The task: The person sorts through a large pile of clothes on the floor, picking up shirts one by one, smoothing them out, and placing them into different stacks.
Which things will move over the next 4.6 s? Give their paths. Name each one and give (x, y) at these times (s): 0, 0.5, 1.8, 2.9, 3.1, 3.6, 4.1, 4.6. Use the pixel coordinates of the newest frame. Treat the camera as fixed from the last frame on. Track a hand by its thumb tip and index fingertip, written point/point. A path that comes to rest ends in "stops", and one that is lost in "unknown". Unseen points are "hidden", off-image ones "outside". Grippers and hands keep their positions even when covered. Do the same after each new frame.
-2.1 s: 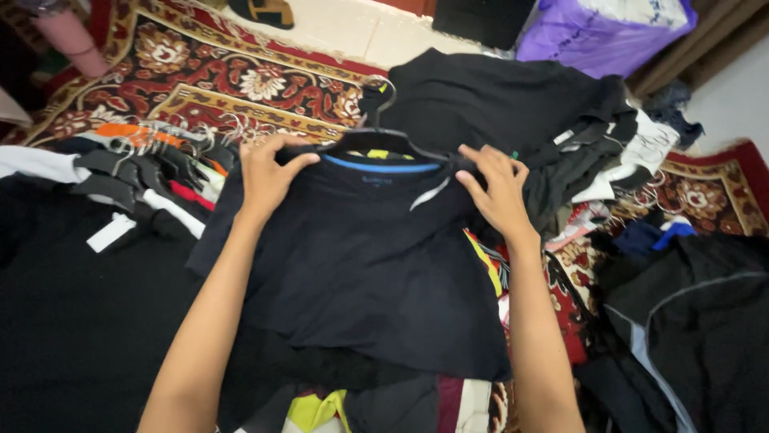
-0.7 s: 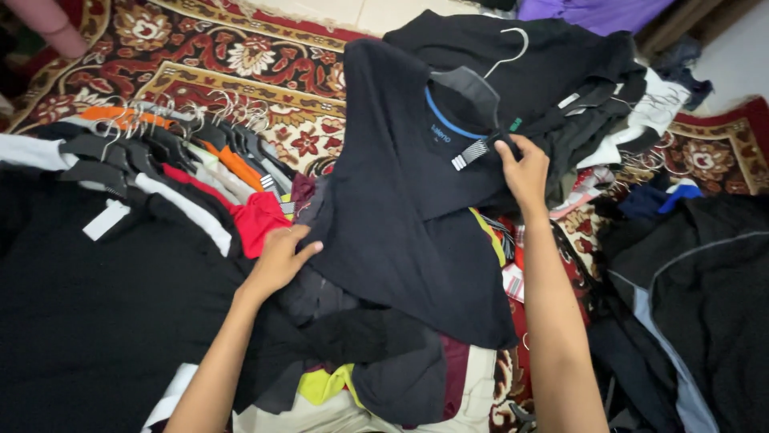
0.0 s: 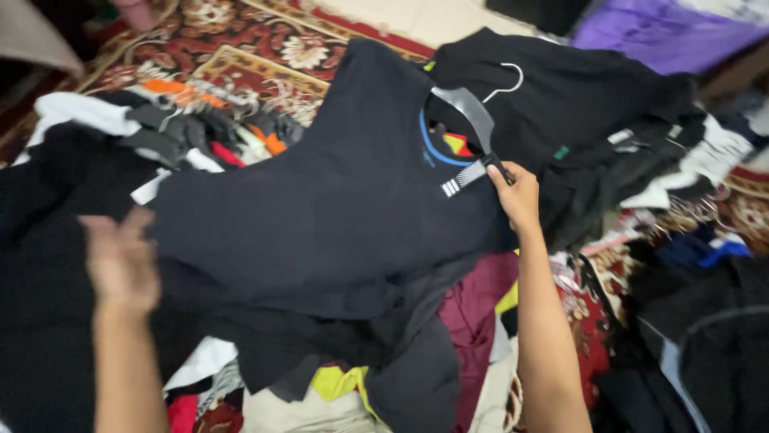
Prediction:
navy T-shirt with blue collar on hanger: (342, 204) (352, 205) (89, 288) (135, 278) (132, 262) (133, 255) stops
left hand: (86, 221)/(131, 216) (203, 282)/(187, 280) outside (93, 269)/(66, 267) (104, 254)/(74, 250) (119, 256)/(80, 247) (263, 233)/(238, 202) (390, 246)/(362, 219)
right hand: (490, 168)/(489, 167) (456, 157)/(462, 154) (160, 185)/(163, 183) (211, 162)/(195, 130) (211, 153)/(200, 120) (193, 200)/(185, 160) (277, 237)/(262, 220) (449, 208)/(466, 195)

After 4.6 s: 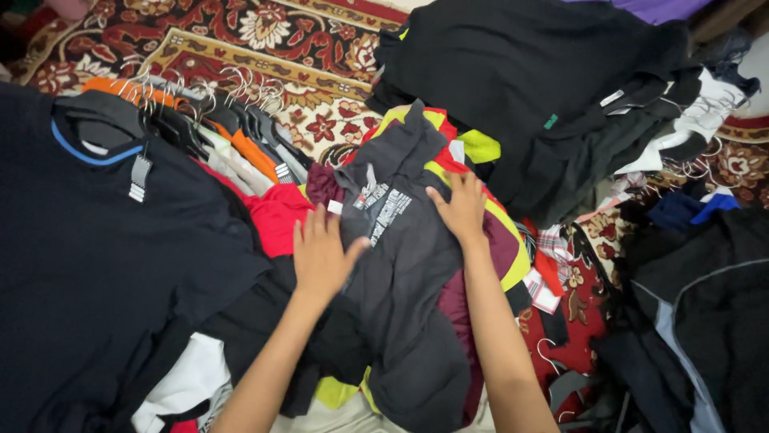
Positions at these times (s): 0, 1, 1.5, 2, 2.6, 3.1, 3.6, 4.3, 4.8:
dark gray Kaepa printed T-shirt: (396, 253) (384, 241) (383, 245) (377, 245) (388, 244) (427, 235) (461, 279) (564, 158) (405, 280)
left hand: (368, 240)/(336, 214) (447, 272)/(449, 273) unknown
right hand: (428, 192)/(445, 176) (442, 201)/(451, 197) (441, 201)/(449, 197) (446, 194)/(457, 192) (488, 204)/(485, 204) (643, 231)/(637, 229) (729, 284)/(702, 281) (749, 234)/(735, 224) (594, 354)/(582, 373)

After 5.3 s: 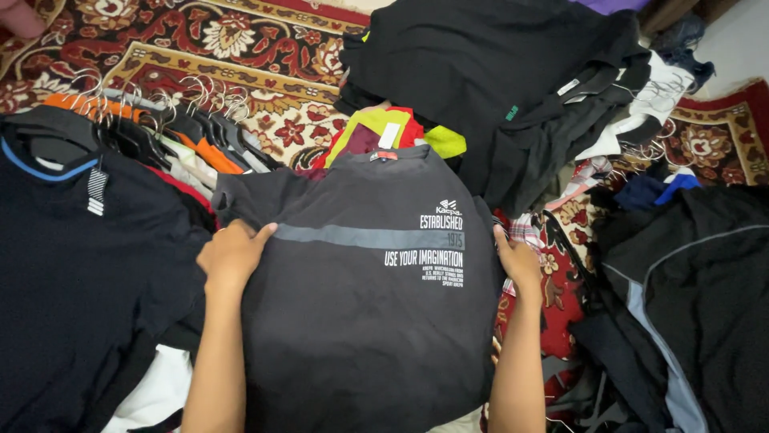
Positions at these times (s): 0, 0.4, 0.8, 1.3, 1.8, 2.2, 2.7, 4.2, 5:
dark gray Kaepa printed T-shirt: (367, 289) (363, 292) (360, 287) (360, 290) (365, 286) (341, 282) (340, 328) (350, 329) (348, 324)
left hand: (271, 226)/(248, 238) (262, 207)/(250, 193) (247, 208)/(224, 189) (240, 215)/(199, 216) (264, 195)/(273, 198) (179, 244)/(141, 218) (156, 328)/(130, 283) (352, 212)/(357, 208) (360, 227)/(360, 231)
right hand: (493, 227)/(498, 252) (493, 214)/(495, 219) (515, 203)/(514, 212) (492, 242)/(506, 249) (486, 203)/(514, 180) (511, 254)/(526, 226) (513, 312)/(532, 274) (369, 226)/(371, 212) (369, 231)/(362, 224)

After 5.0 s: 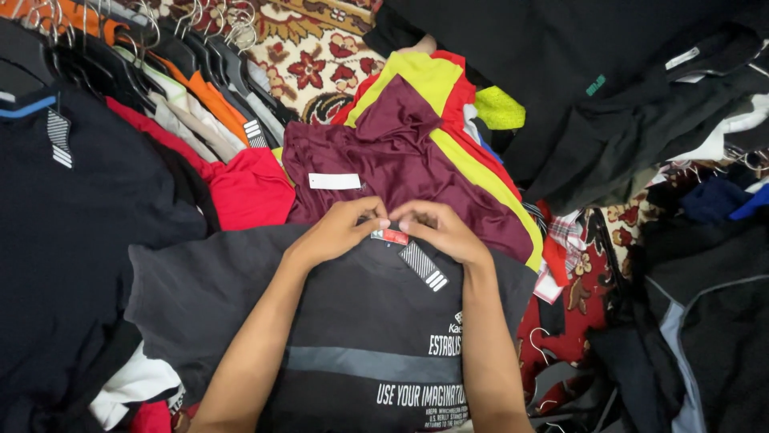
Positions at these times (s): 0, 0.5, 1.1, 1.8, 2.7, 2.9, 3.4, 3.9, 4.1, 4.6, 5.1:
left hand: (386, 222)/(386, 225) (400, 244)/(395, 245) (393, 241)/(398, 241) (385, 247)/(392, 234) (381, 223)/(386, 232) (380, 220)/(384, 228) (377, 218)/(385, 224) (388, 230)/(383, 236) (391, 234)/(383, 239) (385, 223)/(385, 232) (384, 222)/(385, 230)
right hand: (397, 226)/(388, 215) (404, 241)/(402, 222) (403, 248)/(395, 224) (398, 227)/(395, 211) (389, 249)/(390, 228) (387, 245)/(389, 233) (390, 240)/(389, 237) (403, 245)/(395, 238) (403, 251)/(394, 238) (381, 249)/(399, 235) (387, 291)/(388, 219)

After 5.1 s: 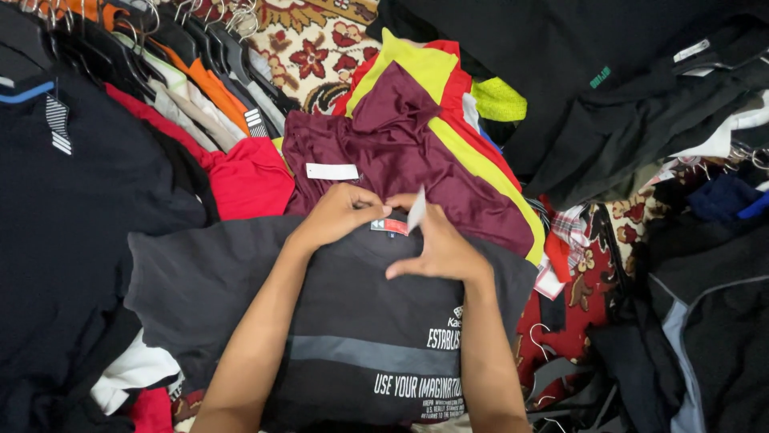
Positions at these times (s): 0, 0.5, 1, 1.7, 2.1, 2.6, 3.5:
dark gray Kaepa printed T-shirt: (363, 327) (364, 327) (363, 326) (354, 322) (348, 326) (366, 326) (384, 309)
left hand: (385, 211)/(385, 219) (383, 217)/(390, 218) (389, 216)/(390, 222) (317, 219)/(311, 210) (297, 207)/(292, 200) (297, 211)/(295, 205) (327, 205)/(328, 198)
right hand: (387, 280)/(389, 208) (385, 252)/(394, 232) (435, 220)/(421, 210) (414, 218)/(424, 224) (454, 210)/(469, 232) (534, 238)/(546, 265) (582, 330)/(594, 324)

